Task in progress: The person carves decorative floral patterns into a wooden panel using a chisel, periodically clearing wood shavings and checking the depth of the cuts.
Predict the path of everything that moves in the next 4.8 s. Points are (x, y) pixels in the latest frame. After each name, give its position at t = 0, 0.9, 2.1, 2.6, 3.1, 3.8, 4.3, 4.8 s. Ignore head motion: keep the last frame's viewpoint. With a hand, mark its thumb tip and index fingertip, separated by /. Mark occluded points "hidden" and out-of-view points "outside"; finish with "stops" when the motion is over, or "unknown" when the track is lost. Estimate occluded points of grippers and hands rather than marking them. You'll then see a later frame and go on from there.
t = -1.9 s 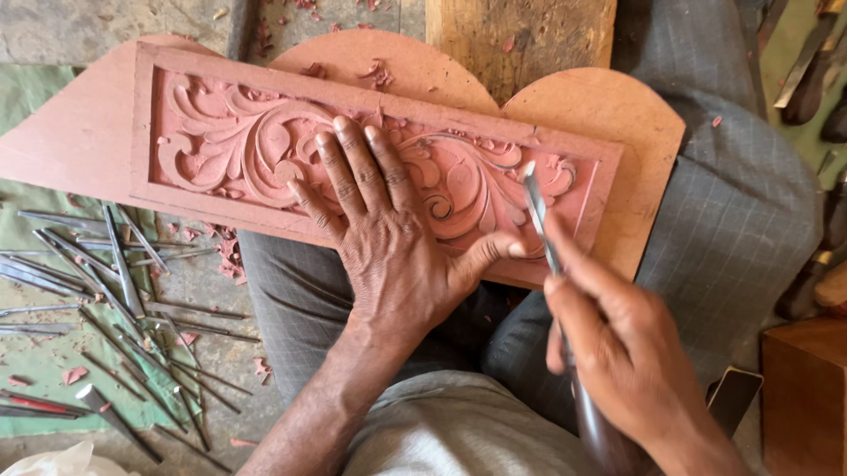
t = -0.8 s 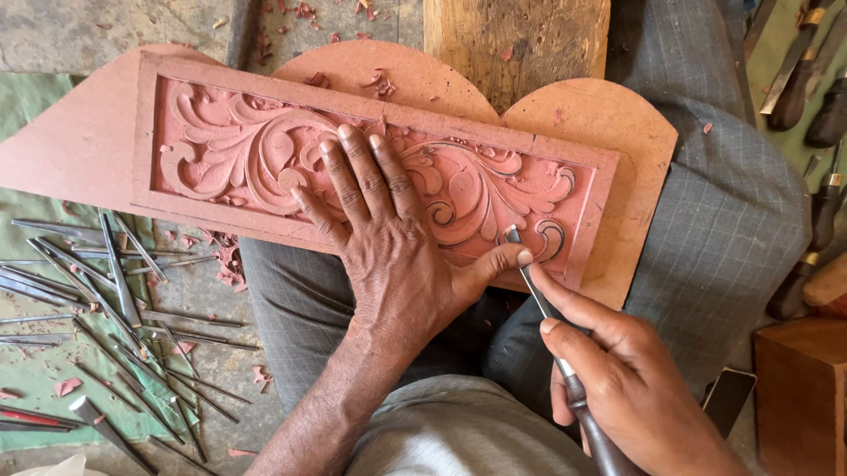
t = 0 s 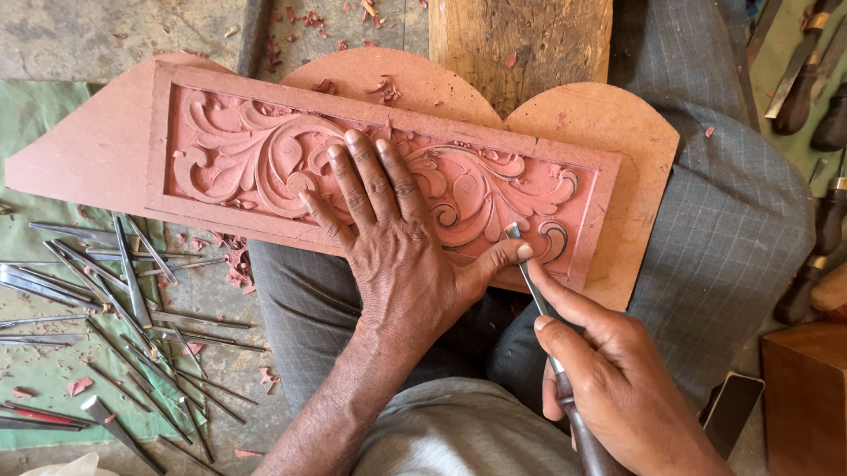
chisel with dark wooden handle: (559, 369) (545, 365) (596, 392) (562, 370) (588, 383) (588, 385) (597, 391) (572, 380)
left hand: (524, 247)/(374, 142) (521, 244)/(376, 142) (535, 283)/(364, 168) (520, 257)/(364, 164) (528, 269)/(367, 165) (526, 269)/(365, 167) (530, 277)/(365, 166) (525, 267)/(365, 165)
right hand: (540, 329)/(528, 269) (528, 320)/(521, 263) (570, 355)/(547, 300) (538, 325)/(522, 261) (561, 342)/(547, 289) (557, 346)/(537, 286) (566, 351)/(538, 292) (552, 340)/(537, 283)

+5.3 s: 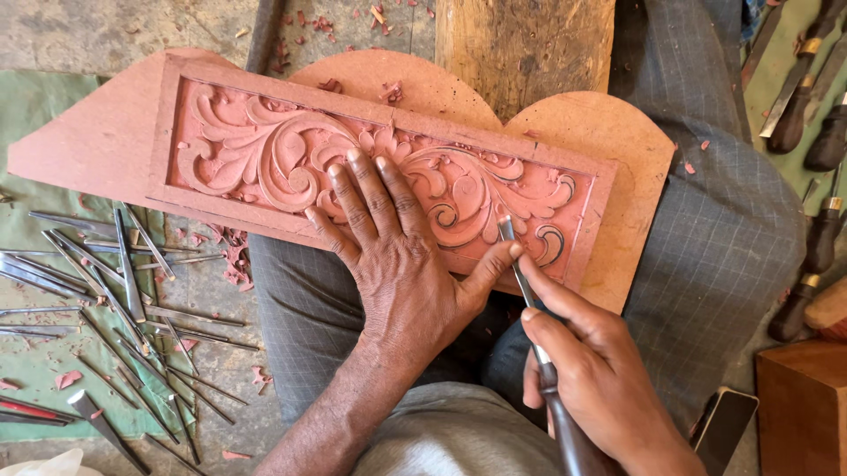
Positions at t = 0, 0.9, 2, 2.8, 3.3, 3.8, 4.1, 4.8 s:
chisel with dark wooden handle: (544, 360) (550, 365) (585, 383) (581, 383) (561, 370) (563, 381) (549, 373) (552, 377)
left hand: (517, 249)/(374, 158) (516, 249)/(375, 158) (527, 271)/(369, 161) (529, 270)/(371, 159) (524, 256)/(372, 157) (521, 267)/(374, 161) stops
right hand: (530, 323)/(525, 267) (533, 325)/(523, 272) (559, 347)/(538, 287) (557, 345)/(539, 285) (542, 326)/(534, 274) (537, 339)/(532, 286) (530, 335)/(524, 277) (532, 338)/(523, 278)

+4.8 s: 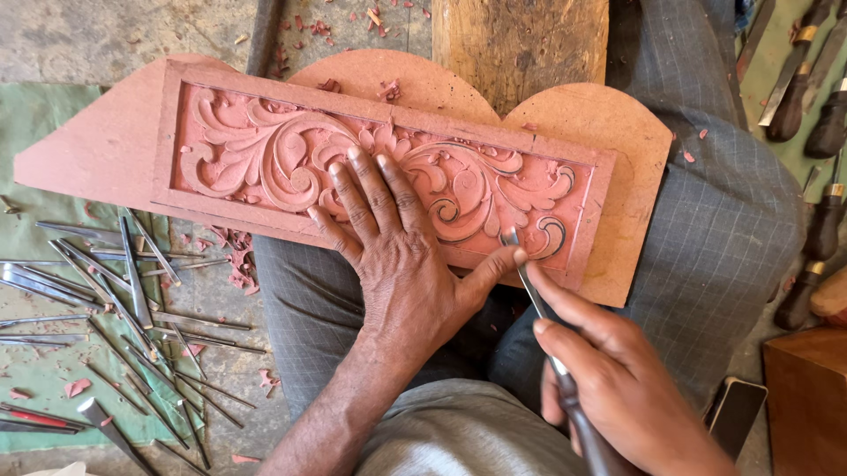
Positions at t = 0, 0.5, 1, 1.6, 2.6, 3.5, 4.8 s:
chisel with dark wooden handle: (561, 370) (552, 365) (535, 343) (601, 385) (598, 376) (599, 386) (582, 376)
left hand: (522, 257)/(377, 158) (517, 250)/(376, 157) (507, 234)/(372, 158) (532, 278)/(367, 160) (534, 285)/(367, 162) (529, 273)/(364, 163) (524, 261)/(366, 163)
right hand: (540, 331)/(528, 272) (537, 324)/(526, 270) (515, 298)/(508, 240) (569, 344)/(549, 297) (576, 336)/(554, 274) (562, 344)/(533, 288) (555, 334)/(538, 275)

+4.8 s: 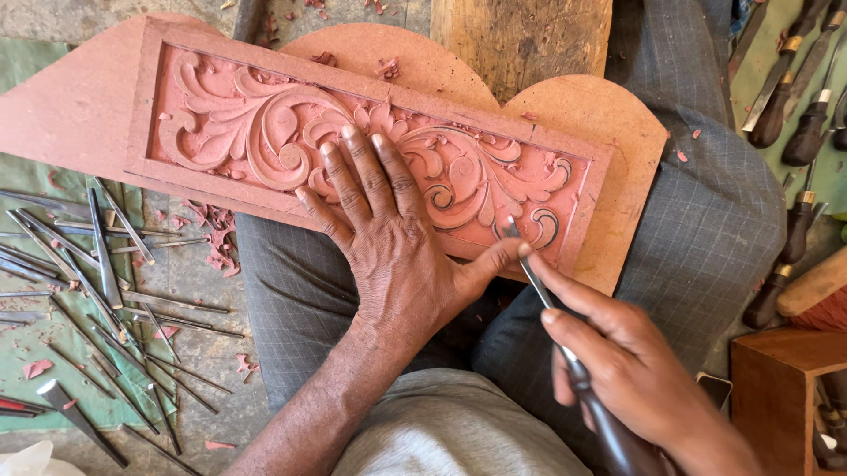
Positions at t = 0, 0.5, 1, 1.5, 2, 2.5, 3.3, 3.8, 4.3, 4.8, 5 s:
carved pink wooden panel on scalloped board: (371, 153) (368, 154) (384, 171) (373, 173) (388, 177) (402, 191) (388, 171) stops
chisel with dark wooden handle: (573, 362) (591, 365) (595, 327) (750, 341) (685, 236) (660, 221) (782, 231) (787, 307) (583, 312) (490, 314) (530, 311)
left hand: (523, 247)/(369, 136) (524, 253)/(367, 138) (523, 245)/(380, 141) (490, 305)/(460, 235) (107, 86)/(59, 78) (149, 110)/(108, 149) (499, 401)/(475, 374) (501, 313)/(492, 300) (508, 294)/(501, 255) (456, 198)/(465, 207) (476, 162)/(436, 115)
right hand: (549, 320)/(534, 262) (561, 323)/(544, 279) (597, 296)/(608, 223) (751, 263)/(721, 294) (677, 206)/(680, 180) (638, 187)/(649, 184) (817, 165)/(801, 168) outside/(784, 261) (595, 298)/(567, 276) (496, 329)/(460, 296) (520, 317)/(497, 275)

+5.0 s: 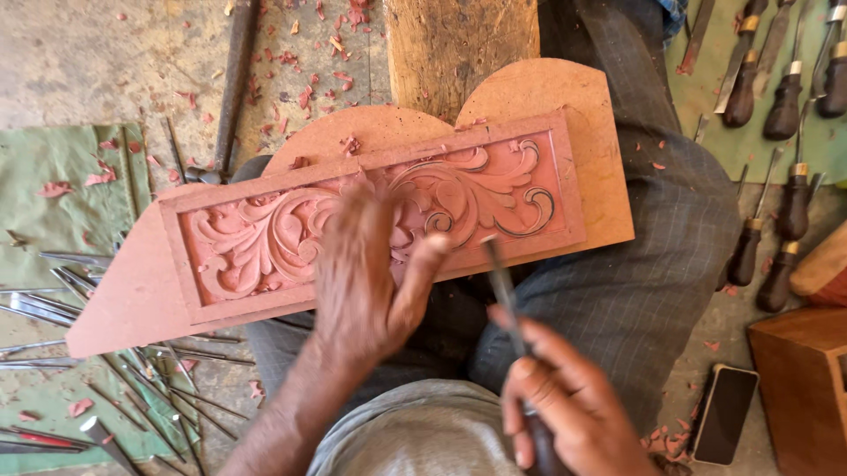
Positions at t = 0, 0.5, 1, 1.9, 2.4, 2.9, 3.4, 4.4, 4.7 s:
chisel with dark wooden handle: (524, 364) (531, 360) (524, 359) (504, 355) (511, 351) (491, 360) (491, 355) (492, 357) (502, 353)
left hand: (448, 242)/(402, 197) (511, 268)/(368, 142) (509, 264)/(371, 142) (503, 253)/(377, 147) (501, 261)/(373, 151) (496, 262)/(369, 150) stops
right hand: (515, 375)/(489, 326) (534, 336)/(514, 276) (526, 331)/(506, 280) (509, 325)/(497, 277) (509, 335)/(492, 273) (494, 331)/(491, 281) (497, 321)/(486, 279) (492, 332)/(492, 286) (503, 323)/(489, 278)

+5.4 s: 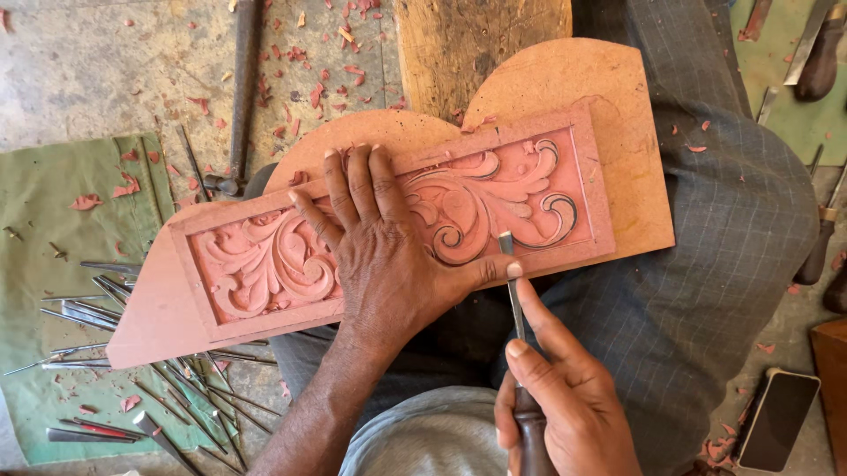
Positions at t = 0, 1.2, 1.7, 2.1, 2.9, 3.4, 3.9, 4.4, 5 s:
chisel with dark wooden handle: (524, 368) (544, 373) (543, 372) (504, 347) (538, 374) (494, 350) (524, 375) (509, 361) (531, 371)
left hand: (517, 272)/(363, 151) (519, 278)/(361, 151) (516, 273)/(362, 152) (495, 235)/(366, 151) (511, 271)/(359, 155) (495, 236)/(360, 148) (506, 267)/(359, 155) (501, 251)/(359, 156) (506, 269)/(356, 157)
right hand: (518, 351)/(513, 288) (539, 355)/(522, 298) (539, 340)/(517, 288) (507, 323)/(501, 255) (533, 340)/(513, 289) (496, 324)/(500, 262) (523, 339)/(504, 282) (511, 328)/(498, 265) (532, 342)/(508, 283)

